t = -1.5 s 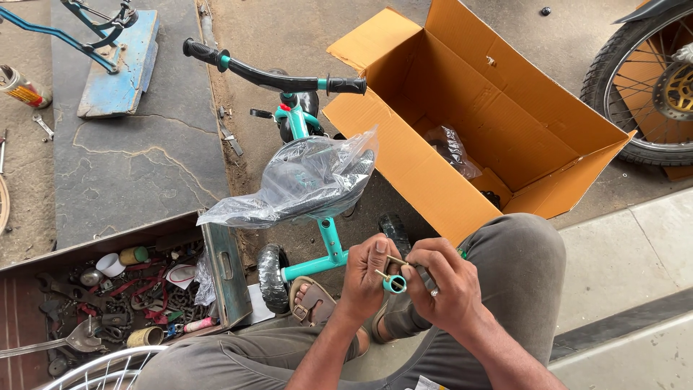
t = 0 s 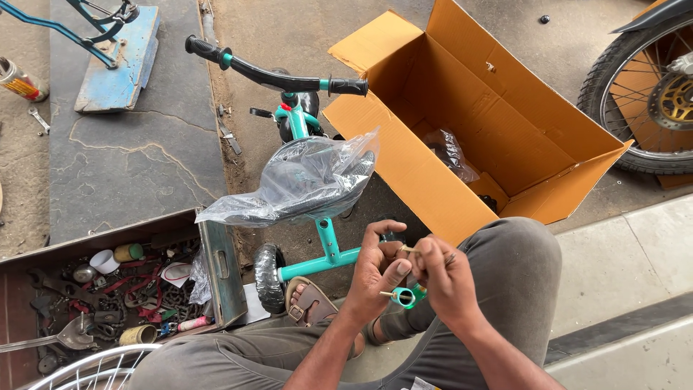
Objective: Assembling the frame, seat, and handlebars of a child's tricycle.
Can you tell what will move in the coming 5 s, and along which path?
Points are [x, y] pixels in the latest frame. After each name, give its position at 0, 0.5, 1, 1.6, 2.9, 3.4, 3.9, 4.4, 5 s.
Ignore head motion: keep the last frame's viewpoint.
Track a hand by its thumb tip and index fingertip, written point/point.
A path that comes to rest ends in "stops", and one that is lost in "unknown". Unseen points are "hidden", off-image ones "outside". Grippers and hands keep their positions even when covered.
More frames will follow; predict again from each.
teal metal tube: [405, 296] [404, 295] [350, 265] [348, 248] [308, 238] [311, 234] [316, 237] [318, 235] [312, 238]
yellow screwdriver with green handle: hidden hidden hidden hidden hidden [567, 217] [435, 252] [441, 249] [433, 255]
long brass bolt: [409, 249] [413, 260] [674, 175] hidden hidden hidden hidden hidden hidden
left hand: [405, 263]/[399, 228] [408, 258]/[403, 228] [305, 257]/[343, 234] [330, 248]/[338, 240] [291, 229]/[305, 230] [290, 231]/[307, 228] [296, 234]/[312, 230] [297, 233]/[315, 230] [291, 236]/[311, 233]
right hand: [430, 241]/[425, 269] [429, 256]/[426, 280] [676, 211]/[675, 219] [544, 294]/[546, 291] [645, 298]/[630, 291] [597, 236]/[589, 209] [473, 278]/[452, 251] [480, 273]/[460, 244] [465, 278]/[446, 248]

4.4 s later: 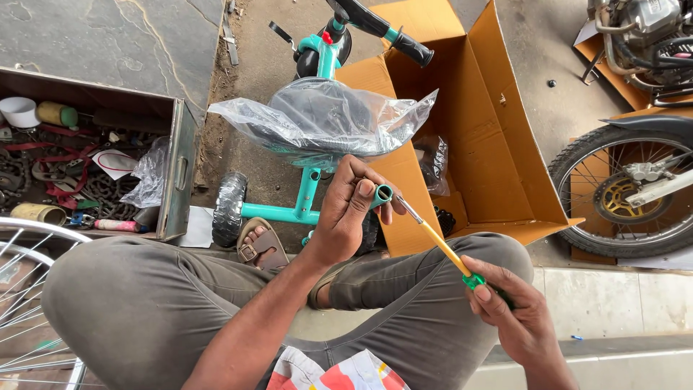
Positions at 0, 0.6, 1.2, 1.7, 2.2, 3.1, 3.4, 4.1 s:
teal metal tube: [381, 195] [374, 195] [372, 194] [378, 203] [389, 212] [408, 224] [413, 232] [424, 241]
yellow screwdriver with green handle: [453, 257] [448, 260] [443, 254] [452, 265] [465, 253] [467, 265] [473, 272] [478, 274]
left hand: [366, 183]/[376, 188] [358, 183]/[370, 189] [358, 184]/[367, 188] [366, 193]/[372, 198] [377, 200]/[382, 205] [400, 216]/[402, 218] [404, 223]/[406, 223] [415, 234]/[415, 232]
right hand: [483, 292]/[471, 260] [472, 291]/[463, 259] [482, 290]/[462, 261] [473, 298]/[466, 263] [502, 266]/[487, 255] [478, 286]/[485, 265] [485, 287]/[497, 274] [489, 291]/[503, 278]

